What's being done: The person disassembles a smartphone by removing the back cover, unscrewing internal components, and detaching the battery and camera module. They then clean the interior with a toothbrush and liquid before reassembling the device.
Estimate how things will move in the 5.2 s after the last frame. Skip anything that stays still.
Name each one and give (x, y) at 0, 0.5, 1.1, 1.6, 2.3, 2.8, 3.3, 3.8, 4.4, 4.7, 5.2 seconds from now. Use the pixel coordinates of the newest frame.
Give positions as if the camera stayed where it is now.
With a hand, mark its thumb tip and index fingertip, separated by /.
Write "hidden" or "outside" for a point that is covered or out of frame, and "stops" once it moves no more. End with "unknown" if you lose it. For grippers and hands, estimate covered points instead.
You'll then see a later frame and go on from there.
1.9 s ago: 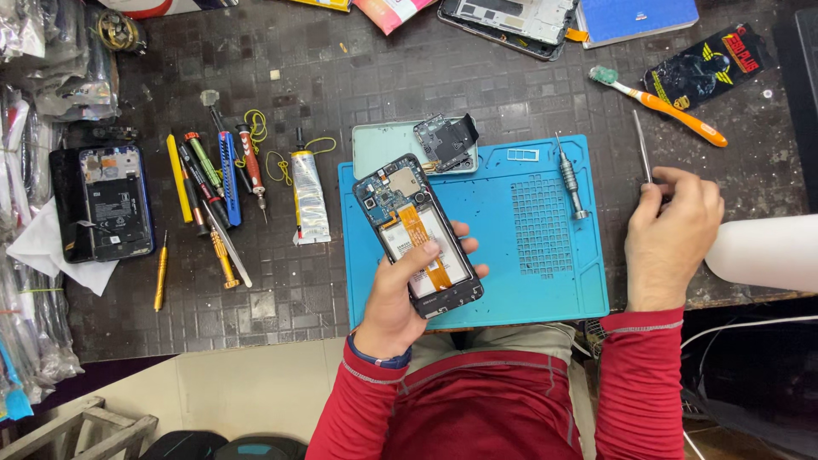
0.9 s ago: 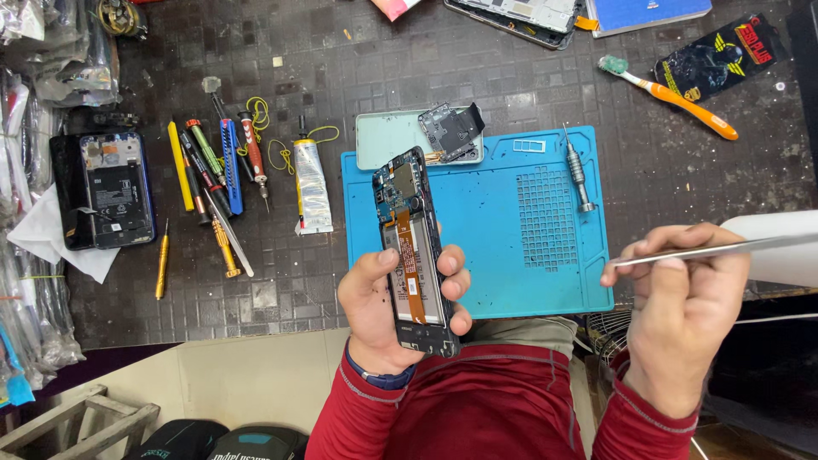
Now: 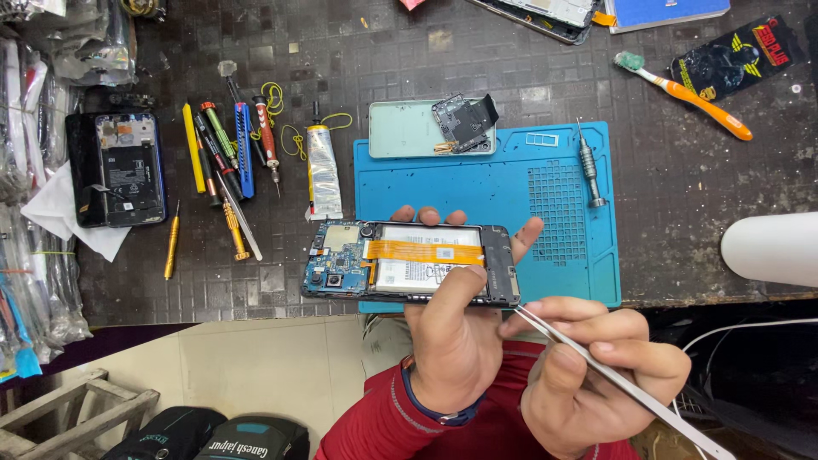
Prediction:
opened smartphone with orange flex cable: (412, 262) (414, 264) (410, 278) (405, 273) (397, 277) (402, 271) (425, 231) (447, 257) (466, 259) (463, 256) (464, 248)
long steel tweezers: (616, 378) (617, 364) (613, 361) (563, 377) (569, 360) (538, 380) (631, 345) (614, 384) (620, 393) (619, 385) (593, 358)
narrow black phone speaker cover: (500, 266) (498, 260) (490, 256) (484, 257) (472, 256) (481, 256) (477, 303) (438, 345) (442, 346) (443, 342) (447, 327)
left hand: (477, 271)/(418, 202) (482, 266)/(415, 216) (486, 267)/(406, 225) (473, 264)/(402, 225) (465, 273)/(392, 231) (471, 272)/(400, 227) (413, 227)/(463, 183) (442, 263)/(495, 264) (455, 266)/(507, 275) (456, 264)/(505, 271) (467, 256)/(500, 242)
right hand: (564, 348)/(614, 337) (560, 325)/(610, 322) (542, 311)/(596, 319) (517, 326)/(567, 339) (507, 311)/(553, 314) (502, 328)/(547, 345) (575, 331)/(594, 314) (539, 370)/(557, 346) (530, 381)/(541, 357) (521, 370)/(538, 349) (507, 348)/(512, 328)

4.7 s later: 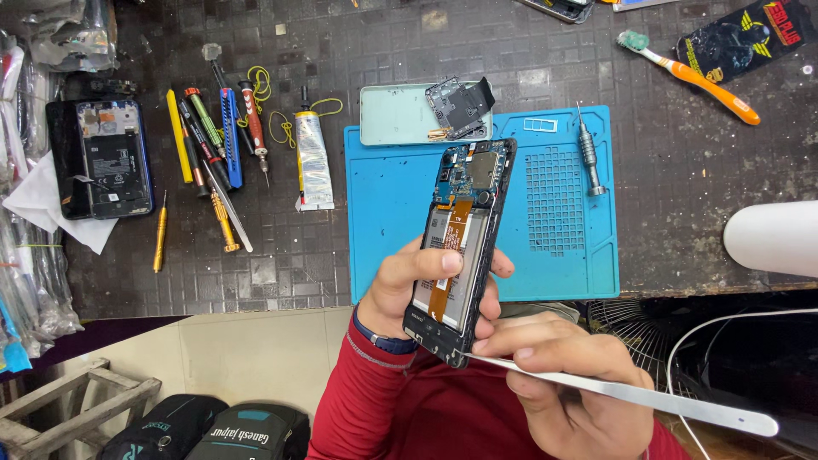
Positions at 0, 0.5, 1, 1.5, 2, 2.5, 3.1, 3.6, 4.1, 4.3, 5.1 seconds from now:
opened smartphone with orange flex cable: (458, 249) (458, 241) (453, 236) (461, 243) (449, 226) (446, 212) (438, 212) (414, 215) (400, 214) stops
long steel tweezers: (616, 390) (590, 359) (602, 340) (604, 339) (583, 291) (594, 270) (580, 238) (622, 178) (521, 69) (485, 58) (474, 52)
narrow black phone speaker cover: (436, 337) (440, 323) (438, 315) (446, 325) (455, 303) (473, 277) (477, 273) (522, 191) (434, 100) (411, 95) (404, 106)
left hand: (449, 258)/(501, 264) (461, 250)/(496, 234) (458, 240)/(492, 230) (462, 246)/(502, 244) (456, 228)/(493, 215) (463, 220)/(490, 195) (463, 216)/(475, 196) (417, 212)/(449, 196) (398, 211)/(427, 190) stops
right hand: (515, 370)/(533, 349) (501, 346)/(506, 326) (506, 329)/(522, 316) (530, 337)/(547, 319) (546, 305)/(548, 288) (537, 266)/(550, 258) (520, 248)/(536, 237) (575, 176)/(581, 169) (467, 79)/(485, 69) (436, 75)/(453, 65) (435, 70)/(445, 67)

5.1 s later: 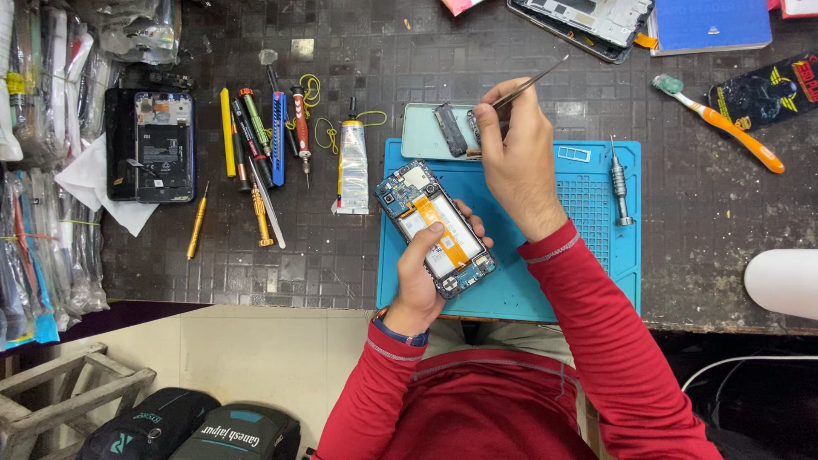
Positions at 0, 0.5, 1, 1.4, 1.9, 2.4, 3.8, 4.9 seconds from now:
opened smartphone with orange flex cable: (436, 229) (442, 228) (466, 246) (458, 247) (461, 249) (473, 247) (472, 278) (485, 280)
long steel tweezers: (519, 88) (608, 170) (663, 187) (707, 174) (748, 195) (743, 205) (532, 267) (595, 317)
left hand: (436, 224)/(465, 210) (407, 219)/(479, 205) (433, 230)/(508, 228) (412, 240)/(496, 224) (423, 247)/(496, 227) (448, 254)/(481, 202) (473, 285)/(448, 249) (476, 303)/(457, 247)
right hand: (481, 101)/(490, 99) (586, 176)/(576, 178) (656, 207)/(667, 203) (686, 221)/(710, 203) (722, 207)/(726, 197) (713, 204)/(706, 196) (507, 278)/(506, 262) (560, 307)/(548, 285)

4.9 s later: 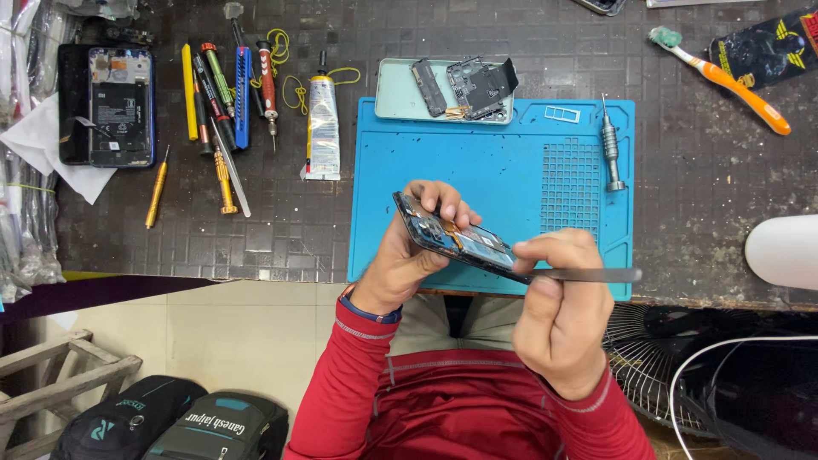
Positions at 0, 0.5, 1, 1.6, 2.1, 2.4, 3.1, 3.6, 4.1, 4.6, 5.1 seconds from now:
opened smartphone with orange flex cable: (463, 240) (465, 247) (458, 244) (454, 240) (456, 239) (454, 238) (515, 196) (509, 185) (447, 204) stops
long steel tweezers: (575, 273) hidden hidden hidden hidden hidden (567, 187) (602, 170) (587, 187) (516, 199) (513, 201)
left hand: (451, 263)/(435, 208) (449, 272)/(432, 217) (451, 266)/(430, 217) (454, 259)/(432, 215) (456, 258)/(433, 213) (456, 253)/(435, 210) (502, 185)/(506, 142) (483, 162)/(497, 126) (424, 144)/(434, 154) (427, 150)/(434, 158) (431, 146)/(437, 158)
right hand: (538, 264)/(527, 241) (526, 260)/(525, 230) (487, 260)/(476, 234) (465, 267)/(469, 237) (465, 265)/(468, 238) (469, 259)/(472, 232) (555, 192)/(558, 174) (577, 170)/(571, 168) (609, 182)/(575, 186) (535, 203)/(507, 189) (526, 202)/(499, 188)

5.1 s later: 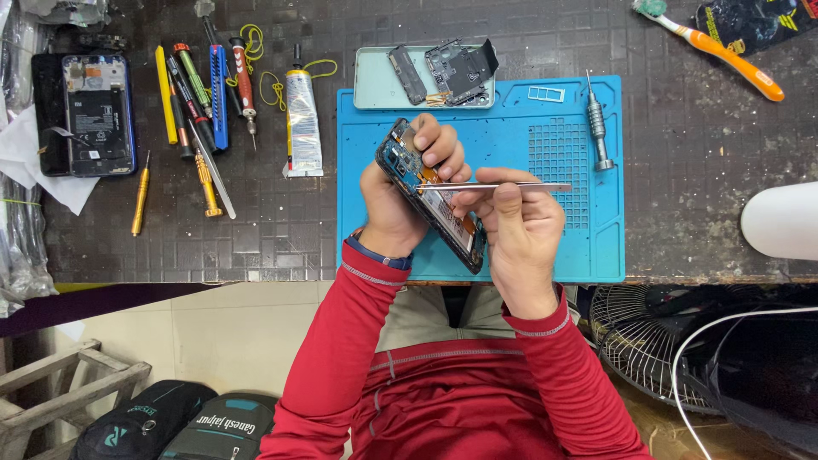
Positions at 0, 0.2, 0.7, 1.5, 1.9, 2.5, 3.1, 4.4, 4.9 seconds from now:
opened smartphone with orange flex cable: (433, 197) (436, 197) (443, 197) (469, 175) stops
long steel tweezers: (496, 187) (501, 187) (601, 185) (513, 157) (524, 155) (507, 164) (487, 149) (454, 263) (458, 209)
left hand: (407, 136)/(415, 148) (409, 135)/(417, 147) (416, 144)/(420, 148) (442, 150)/(450, 120) (467, 141)/(468, 109) (439, 126)/(476, 108) (430, 123)/(475, 110) (427, 121)/(474, 112) (436, 124)/(472, 114)
right hand: (509, 186)/(482, 174) (511, 186)/(485, 174) (567, 184)/(560, 153) (516, 169)/(510, 143) (534, 164)/(524, 149) (489, 206)/(525, 139) (510, 186)/(528, 150) (488, 233)/(473, 215) (502, 217)/(487, 183)

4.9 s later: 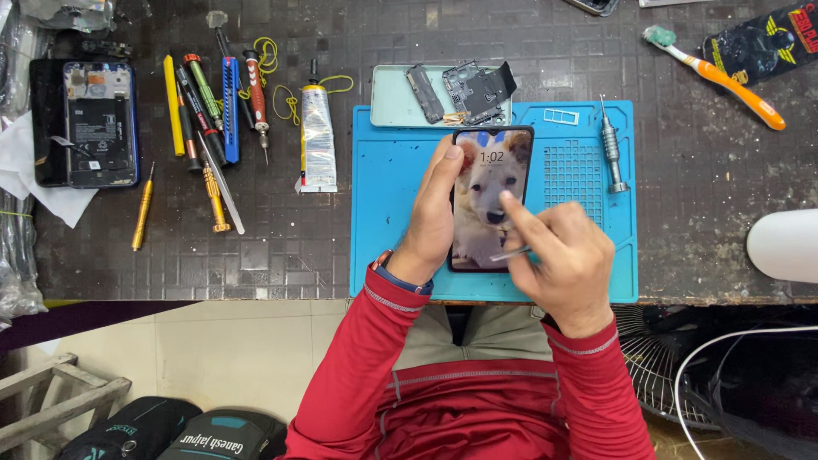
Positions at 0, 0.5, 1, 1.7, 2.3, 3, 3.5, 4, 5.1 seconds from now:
opened smartphone with orange flex cable: (488, 199) (490, 201) (488, 201) (486, 204) (436, 214) (447, 226) (446, 233) (506, 211) (483, 236)
long steel tweezers: (518, 250) (541, 264) (588, 249) (690, 172) (679, 131) stops
silver precision screwdriver: (611, 147) (611, 147) (611, 147) (611, 147) (622, 133) (681, 74) (672, 78) stops
left hand: (451, 150)/(485, 141) (473, 193)/(484, 132) (473, 167)/(483, 132) (455, 153)/(457, 133) (397, 134)/(433, 157) (375, 135)/(454, 188) (387, 134)/(465, 182) (483, 159)/(534, 162) (503, 225)/(526, 204)
right hand: (512, 242)/(501, 209) (528, 225)/(529, 200) (561, 219)/(561, 210) (667, 173)/(696, 149) (622, 146)/(640, 149) (661, 101)/(696, 87) (482, 268)/(483, 234) (516, 263)/(523, 232) (534, 251)/(522, 234)

